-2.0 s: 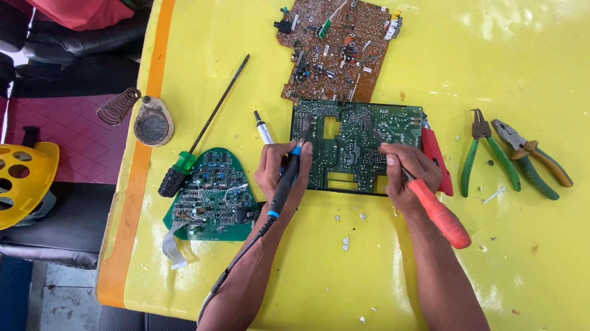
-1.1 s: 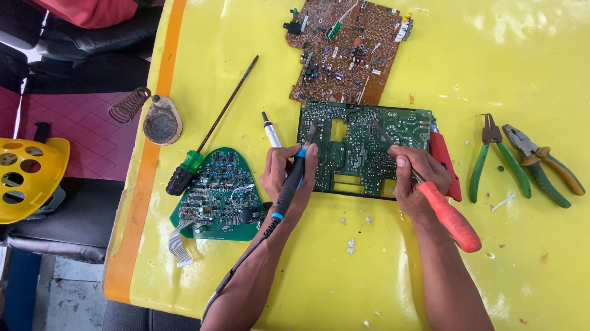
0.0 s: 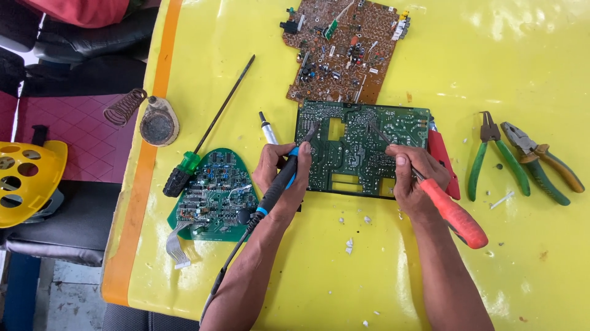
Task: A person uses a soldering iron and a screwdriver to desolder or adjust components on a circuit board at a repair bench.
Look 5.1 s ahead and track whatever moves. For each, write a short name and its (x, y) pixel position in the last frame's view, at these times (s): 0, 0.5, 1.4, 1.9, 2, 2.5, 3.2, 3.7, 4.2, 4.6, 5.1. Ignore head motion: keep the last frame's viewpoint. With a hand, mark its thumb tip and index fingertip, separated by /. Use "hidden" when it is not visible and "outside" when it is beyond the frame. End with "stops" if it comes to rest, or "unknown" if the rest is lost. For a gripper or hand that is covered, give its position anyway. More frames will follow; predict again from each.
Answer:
black and blue soldering iron: (282, 178) (289, 181) (266, 178) (266, 182) (266, 179) (268, 182) (269, 181) (267, 181) (271, 181) stops
red-handled screwdriver: (437, 195) (444, 197) (442, 196) (444, 196) (441, 195) (443, 196) (444, 194) (456, 194) (492, 192) (486, 195) (480, 197)
left hand: (304, 145)/(296, 148) (312, 147)/(304, 147) (288, 144)/(283, 148) (286, 146)/(283, 152) (286, 143)/(284, 151) (287, 145)/(284, 152) (290, 146)/(287, 152) (286, 144)/(283, 151) (291, 144)/(285, 147) stops
right hand: (403, 155)/(391, 151) (414, 155)/(401, 152) (406, 159)/(393, 155) (409, 159)/(395, 155) (407, 158)/(394, 155) (409, 159)/(397, 155) (410, 158)/(398, 153) (423, 154)/(407, 148) (457, 154)/(437, 149) (453, 156)/(434, 152) (445, 157)/(426, 156)

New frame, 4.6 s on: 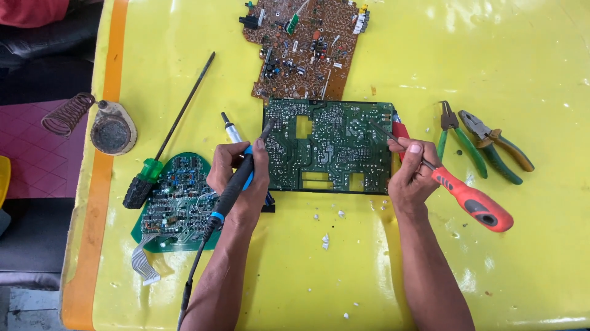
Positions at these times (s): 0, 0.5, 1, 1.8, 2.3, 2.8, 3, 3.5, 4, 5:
black and blue soldering iron: (237, 181) (241, 180) (240, 184) (196, 188) (184, 190) (183, 188) (184, 185) (181, 183) (188, 185) (188, 183)
red-handled screwdriver: (447, 180) (441, 183) (449, 169) (450, 170) (454, 164) (453, 160) (452, 163) (452, 165) (449, 162) (465, 162)
left hand: (257, 142)/(249, 147) (261, 141)/(252, 145) (276, 158)/(266, 157) (242, 171)/(234, 165) (234, 175)/(226, 169) (235, 178)/(227, 172) (234, 176)/(227, 169) (235, 171)/(226, 165) (239, 172)/(232, 166) (241, 169)/(232, 162)
right hand: (415, 145)/(398, 143) (408, 147)/(391, 147) (410, 154)/(386, 159) (414, 151)/(390, 156) (415, 152)/(391, 161) (412, 151)/(390, 159) (413, 153)/(390, 161) (415, 153)/(392, 158) (411, 150)/(389, 159) (426, 150)/(404, 157)

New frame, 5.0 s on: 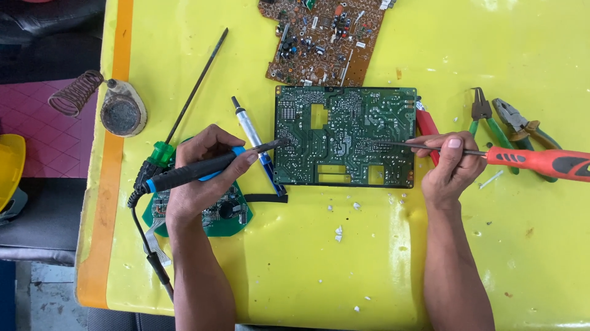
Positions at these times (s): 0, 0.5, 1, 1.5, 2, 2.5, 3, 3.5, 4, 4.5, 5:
black and blue soldering iron: (198, 169) (199, 169) (202, 171) (212, 173) (219, 171) (197, 175) (204, 177) (206, 174) (201, 171) (204, 169) (212, 170)
red-handled screwdriver: (500, 156) (502, 152) (498, 154) (486, 156) (481, 158) (484, 156) (488, 157) (494, 156) (504, 155) (504, 153) (502, 157)
left hand: (254, 156)/(244, 148) (253, 154)/(240, 152) (258, 159)/(244, 156) (264, 165)/(258, 156) (270, 167)/(265, 155) (251, 163)/(239, 159) (259, 165)/(245, 161) (259, 153)/(244, 150) (255, 150)/(240, 147) (259, 147)/(244, 146) (264, 149)/(253, 139)
right hand: (455, 141)/(429, 148) (454, 138)/(432, 148) (452, 138)/(430, 149) (441, 143)/(417, 152) (435, 143)/(411, 151) (438, 142)/(418, 149) (444, 141)/(423, 147) (448, 140)/(428, 147) (457, 138)/(436, 147) (458, 137)/(436, 147) (457, 139)/(431, 147)

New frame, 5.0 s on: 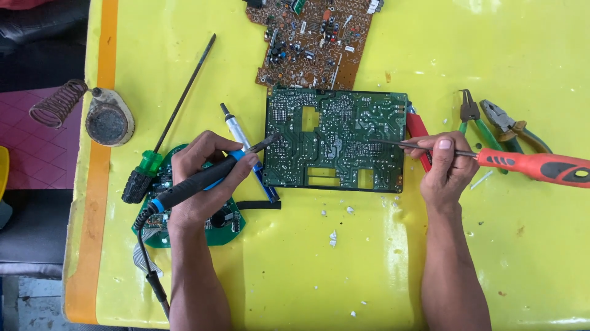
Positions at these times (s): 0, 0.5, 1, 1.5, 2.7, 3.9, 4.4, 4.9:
black and blue soldering iron: (201, 179) (213, 175) (218, 172) (215, 167) (227, 168) (228, 166) (234, 166) (236, 166)
red-handled screwdriver: (490, 158) (477, 169) (476, 169) (473, 171) (451, 171) (429, 168) (420, 170) (422, 168)
left hand: (254, 156)/(242, 146) (254, 142)/(242, 134) (255, 137)/(243, 132) (256, 137)/(244, 134) (263, 135)/(248, 127) (264, 134)/(249, 126) (271, 135)/(256, 126) (274, 139)/(257, 128)
right hand: (446, 141)/(421, 149) (433, 137)/(416, 138) (433, 137)/(415, 133) (432, 136)/(415, 136) (406, 140)/(392, 136) (385, 135)/(372, 128) (375, 139)/(363, 128) (377, 141)/(363, 129)

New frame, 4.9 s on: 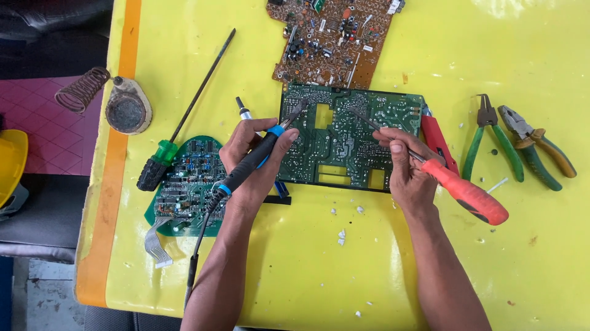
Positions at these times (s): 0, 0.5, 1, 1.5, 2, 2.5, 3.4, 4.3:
black and blue soldering iron: (254, 159) (256, 157) (266, 158) (266, 159) (270, 160) (261, 163) (216, 174) (201, 171)
red-handled screwdriver: (440, 172) (432, 177) (433, 177) (428, 181) (431, 182) (444, 181) (504, 155) (507, 155)
left hand: (292, 135)/(276, 123) (295, 133)/(280, 122) (304, 133)/(288, 120) (304, 133)/(289, 122) (308, 135)/(292, 124) (299, 134)/(284, 126) (271, 163)/(260, 148) (257, 159)/(243, 151)
right hand: (395, 142)/(381, 130) (390, 142)/(377, 133) (389, 143)/(377, 136) (389, 144)/(376, 135) (390, 145)/(379, 137) (402, 144)/(386, 136) (456, 146)/(427, 156) (462, 144)/(436, 150)

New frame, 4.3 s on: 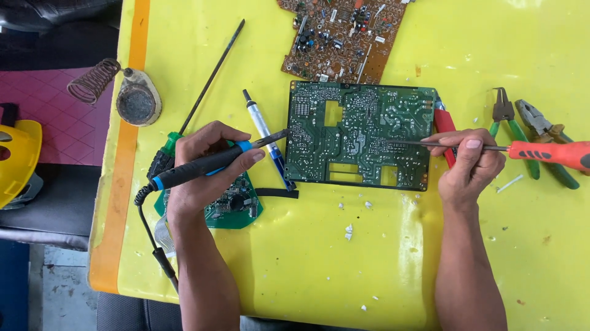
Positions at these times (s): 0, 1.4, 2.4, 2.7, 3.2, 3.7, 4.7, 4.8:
black and blue soldering iron: (206, 165) (219, 164) (253, 165) (257, 164) (267, 165) (279, 170) (294, 177) (289, 174)
red-handled screwdriver: (521, 150) (510, 148) (505, 149) (501, 148) (506, 146) (506, 153) (515, 151) (514, 154)
left hand: (261, 153)/(247, 144) (276, 167)/(265, 155) (303, 165)/(298, 145) (306, 163)/(300, 144) (317, 164)/(310, 146) (328, 168)/(323, 150) (339, 167)/(333, 152) (335, 165)/(329, 149)
right hand: (474, 138)/(445, 144) (457, 137)/(433, 146) (452, 140)/(425, 146) (450, 140)/(422, 147) (454, 137)/(426, 147) (457, 138)/(430, 145) (464, 138)/(432, 147) (463, 139)/(433, 145)

